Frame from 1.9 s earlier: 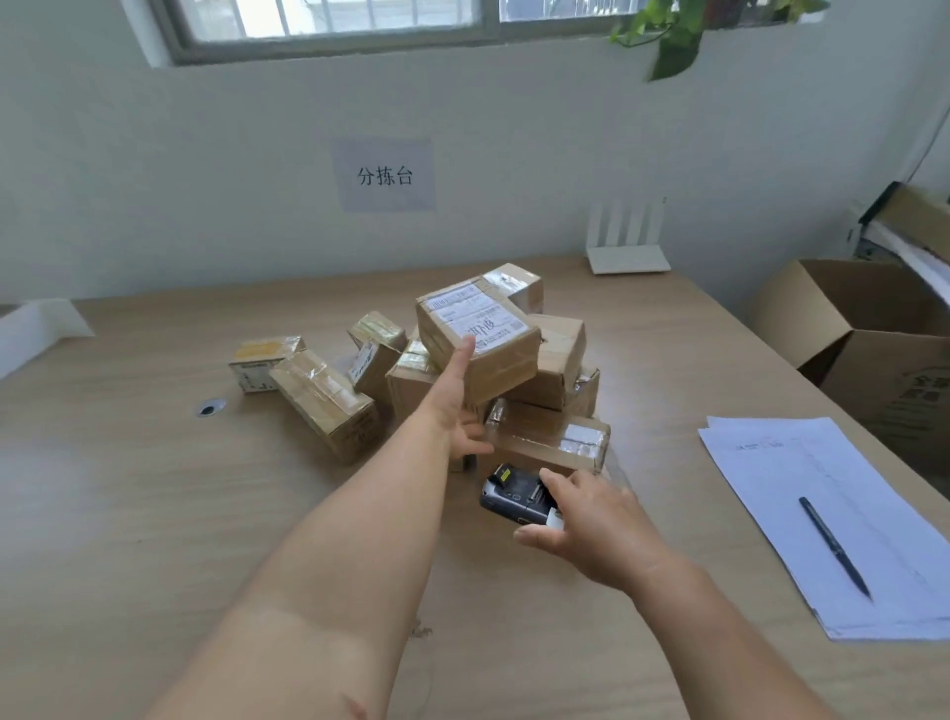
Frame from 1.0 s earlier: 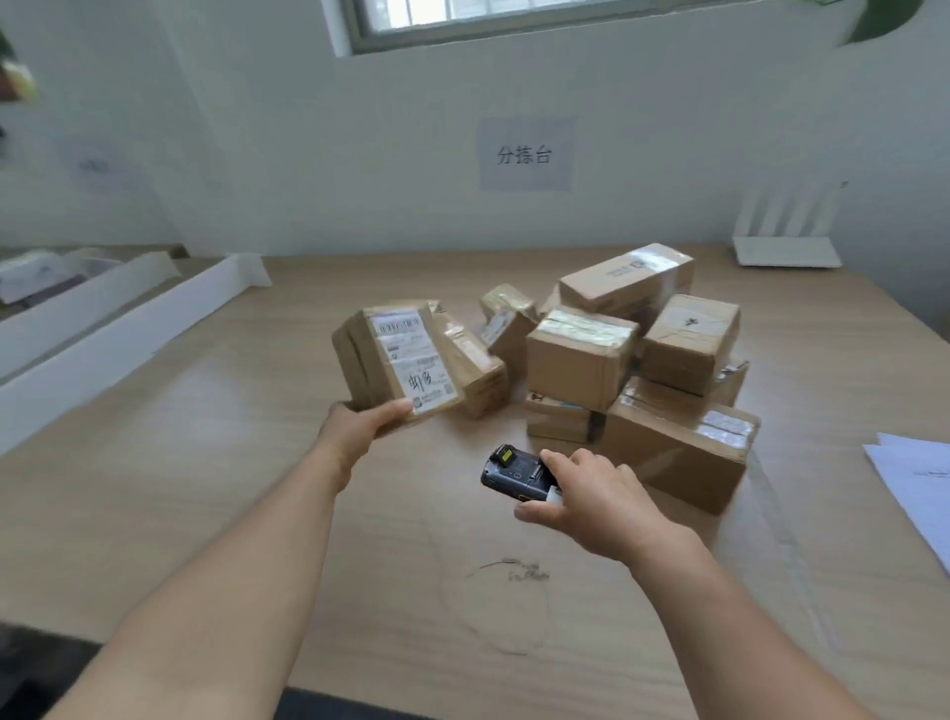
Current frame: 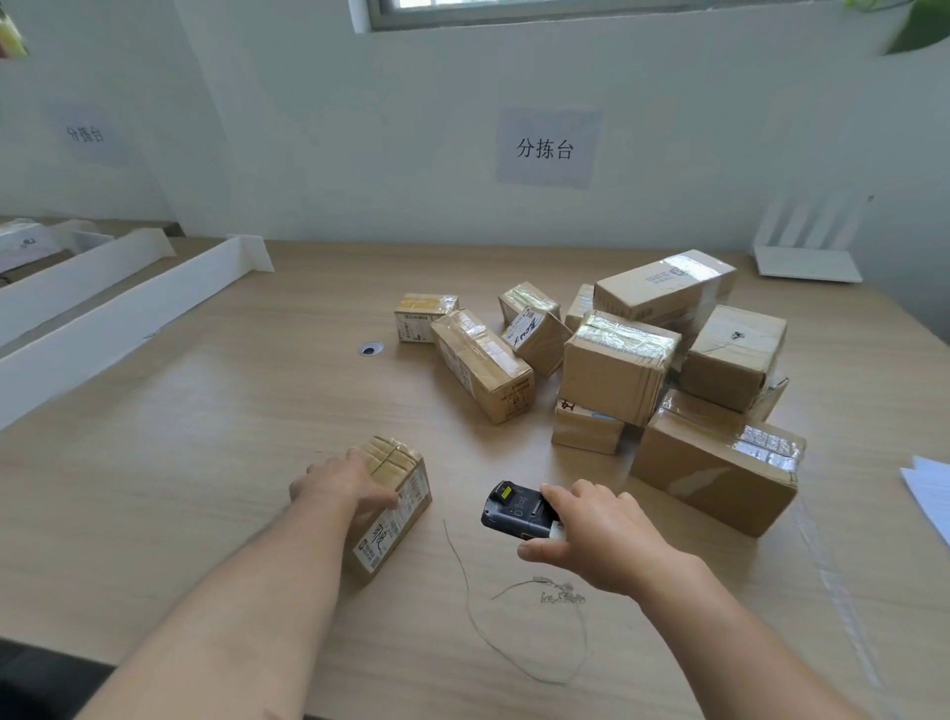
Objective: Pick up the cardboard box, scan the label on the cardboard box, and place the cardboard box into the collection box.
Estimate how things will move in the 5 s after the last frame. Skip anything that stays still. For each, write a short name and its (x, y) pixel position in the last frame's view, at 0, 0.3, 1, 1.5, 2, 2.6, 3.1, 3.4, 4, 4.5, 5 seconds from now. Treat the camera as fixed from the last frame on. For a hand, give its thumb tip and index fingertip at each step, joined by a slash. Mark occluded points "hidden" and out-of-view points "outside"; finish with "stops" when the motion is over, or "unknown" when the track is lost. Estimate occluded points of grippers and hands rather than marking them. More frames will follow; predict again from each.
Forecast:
black handheld barcode scanner: (518, 511) (496, 498) (471, 517) (486, 527) (456, 537) (108, 702) outside outside outside outside outside
cardboard box with large white label: (384, 502) (400, 434) (335, 437) (333, 430) (292, 453) outside outside outside outside hidden hidden
left hand: (402, 502)/(357, 462) (406, 448)/(353, 422) (349, 476)/(281, 424) (347, 466)/(280, 413) (304, 490)/(218, 439) outside unknown
right hand: (514, 543)/(544, 507) (487, 525)/(520, 494) (462, 537)/(498, 514) (481, 547)/(515, 530) (453, 576)/(476, 526) outside/(138, 664) outside outside outside outside outside

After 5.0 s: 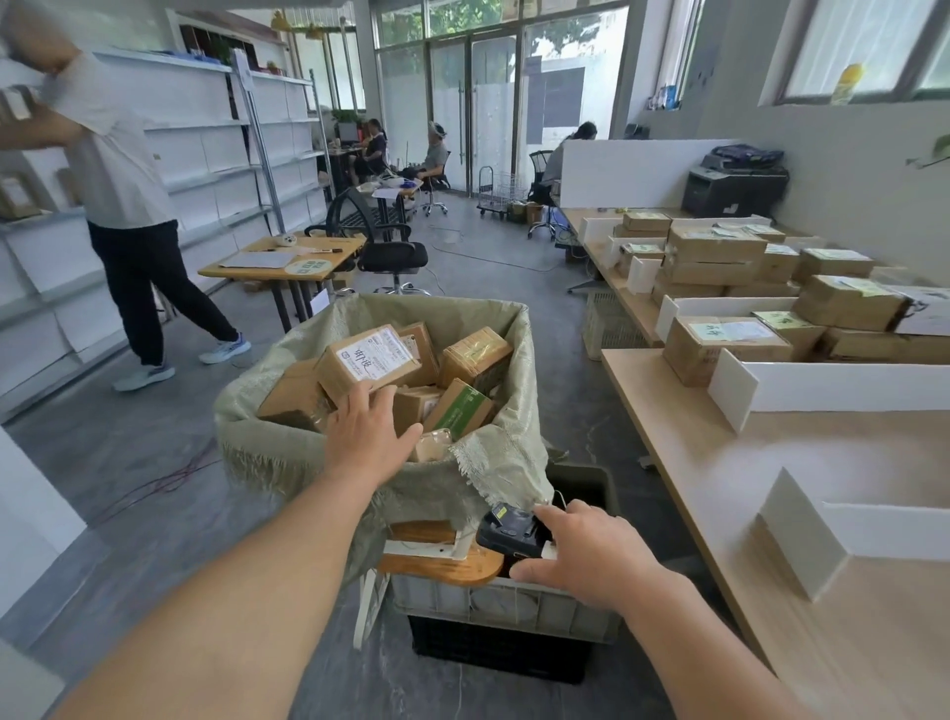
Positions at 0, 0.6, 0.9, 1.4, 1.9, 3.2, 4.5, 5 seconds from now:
black handheld barcode scanner: (512, 531) (658, 718) outside hidden hidden hidden hidden hidden
left hand: (418, 417)/(389, 379) (556, 568)/(514, 495) outside/(639, 628) outside unknown
right hand: (504, 567)/(533, 509) outside/(677, 652) outside unknown

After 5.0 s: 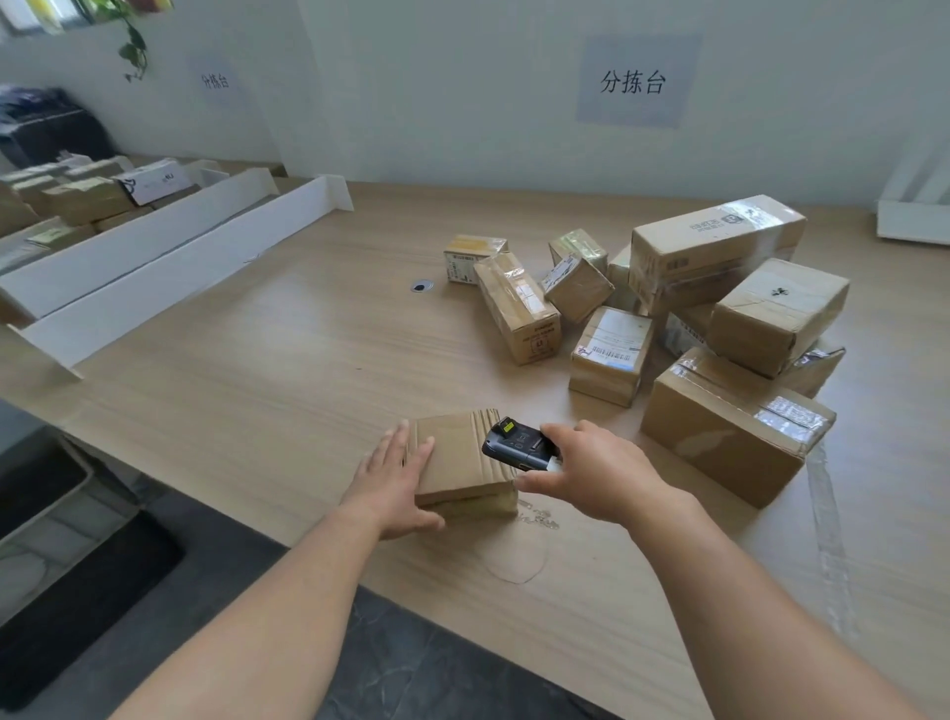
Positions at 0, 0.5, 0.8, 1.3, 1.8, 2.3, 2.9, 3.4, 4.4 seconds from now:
black handheld barcode scanner: (520, 445) (520, 429) (522, 423) (514, 420) (498, 437) (494, 465) (504, 486) (501, 500) (209, 562)
taped cardboard box with creased edge: (462, 463) (449, 417) (432, 405) (422, 367) (376, 372) (360, 376) (355, 381) (321, 398) outside
left hand: (446, 517)/(428, 431) (427, 397)/(429, 365) (448, 427)/(401, 380) (425, 396)/(395, 368) (393, 407)/(351, 379) (381, 410)/(337, 380) (373, 416)/(328, 385) (344, 433)/(283, 405) (53, 588)/outside
right hand: (511, 473)/(537, 441) (511, 455)/(539, 418) (512, 447)/(543, 411) (499, 436)/(539, 418) (487, 452)/(531, 447) (488, 481)/(530, 474) (497, 512)/(541, 493) (494, 516)/(540, 500) (208, 607)/(252, 536)

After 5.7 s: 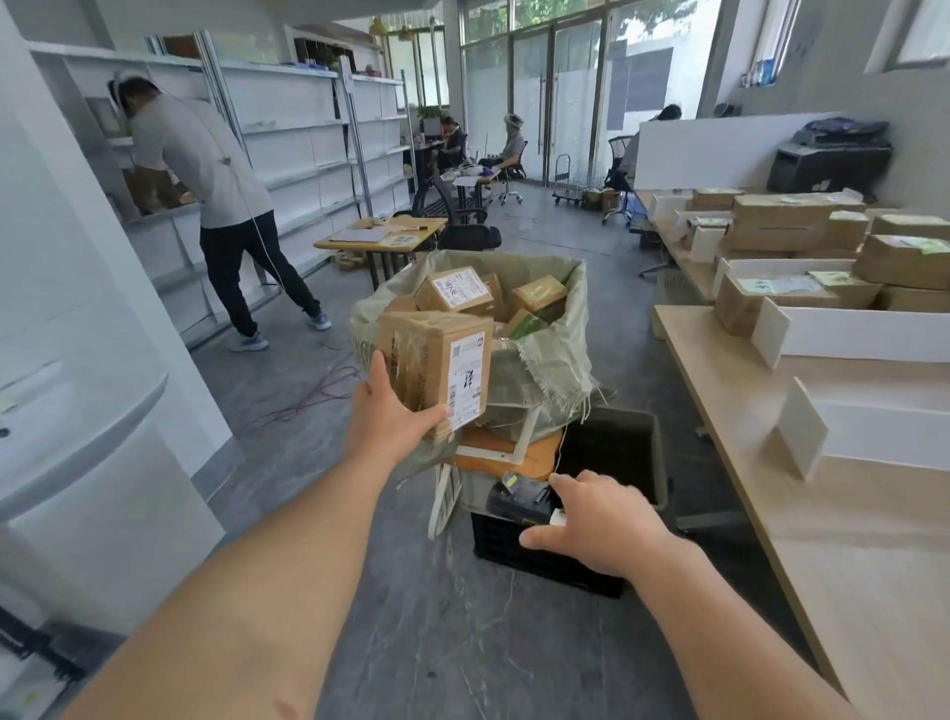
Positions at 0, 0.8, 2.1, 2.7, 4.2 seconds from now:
black handheld barcode scanner: (522, 499) (501, 301) (542, 353) (648, 524) hidden
taped cardboard box with creased edge: (435, 370) (436, 209) (451, 256) (451, 256) hidden
left hand: (449, 402)/(376, 344) (436, 234)/(407, 194) (499, 303)/(482, 285) (607, 449)/(590, 405) unknown
right hand: (515, 522)/(546, 472) (493, 308)/(519, 293) (533, 366)/(563, 352) (631, 547)/(683, 526) unknown

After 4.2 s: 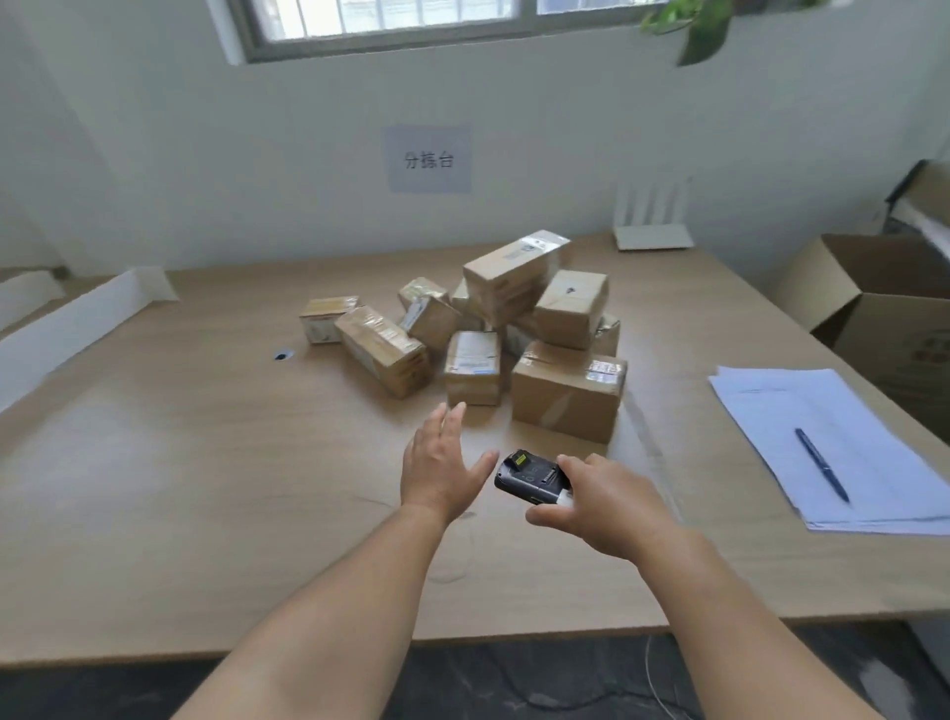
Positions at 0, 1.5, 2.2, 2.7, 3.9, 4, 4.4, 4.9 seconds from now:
black handheld barcode scanner: (531, 478) (608, 387) (483, 463) (459, 487) (425, 478) (421, 481) (428, 504) (436, 505)
small cardboard box with black mark and two labels: (572, 307) (560, 278) (408, 451) (402, 482) (319, 452) (315, 457) (294, 456) (296, 449)
left hand: (494, 441)/(457, 393) (565, 308)/(529, 266) (414, 480)/(350, 451) (368, 501)/(366, 479) (332, 476)/(296, 464) (329, 484)/(288, 470) (317, 485)/(269, 467) (314, 480)/(266, 460)
right hand: (524, 503)/(555, 466) (598, 399)/(628, 388) (486, 485)/(504, 461) (456, 514)/(479, 484) (420, 497)/(452, 477) (415, 498)/(450, 480) (423, 517)/(459, 502) (431, 519)/(469, 505)

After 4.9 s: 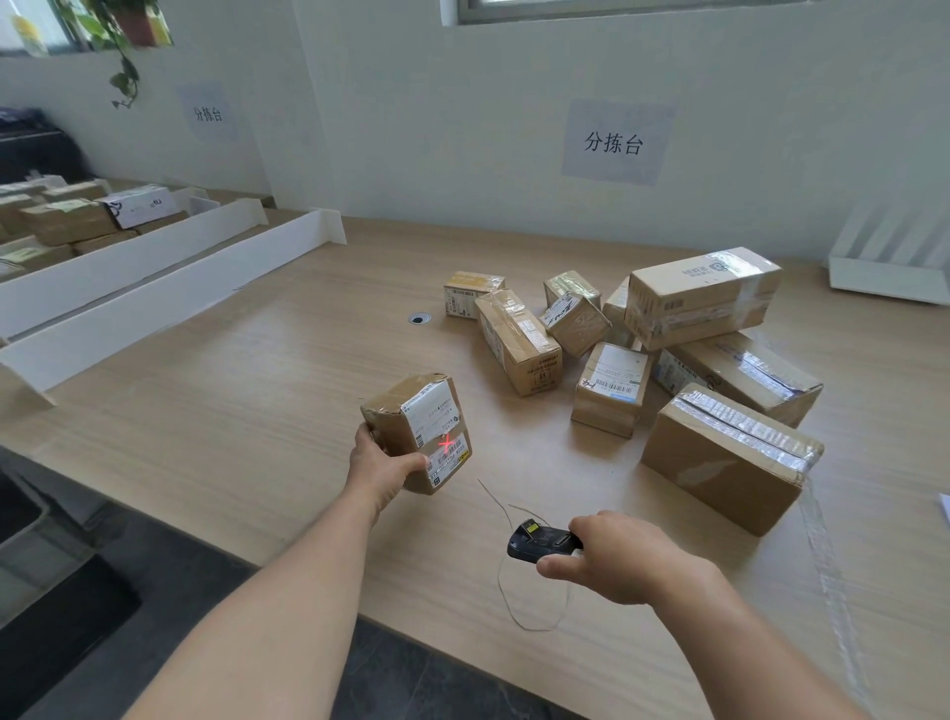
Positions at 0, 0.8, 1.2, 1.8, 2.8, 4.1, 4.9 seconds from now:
black handheld barcode scanner: (543, 542) (539, 534) (483, 491) (149, 573) outside outside outside
small cardboard box with black mark and two labels: (419, 432) (408, 430) (337, 459) outside outside outside outside
left hand: (425, 462)/(387, 425) (417, 464)/(379, 428) (370, 487)/(302, 461) outside outside outside outside
right hand: (534, 557)/(579, 555) (536, 568)/(572, 539) (482, 526)/(504, 481) (143, 618)/(185, 548) outside outside outside

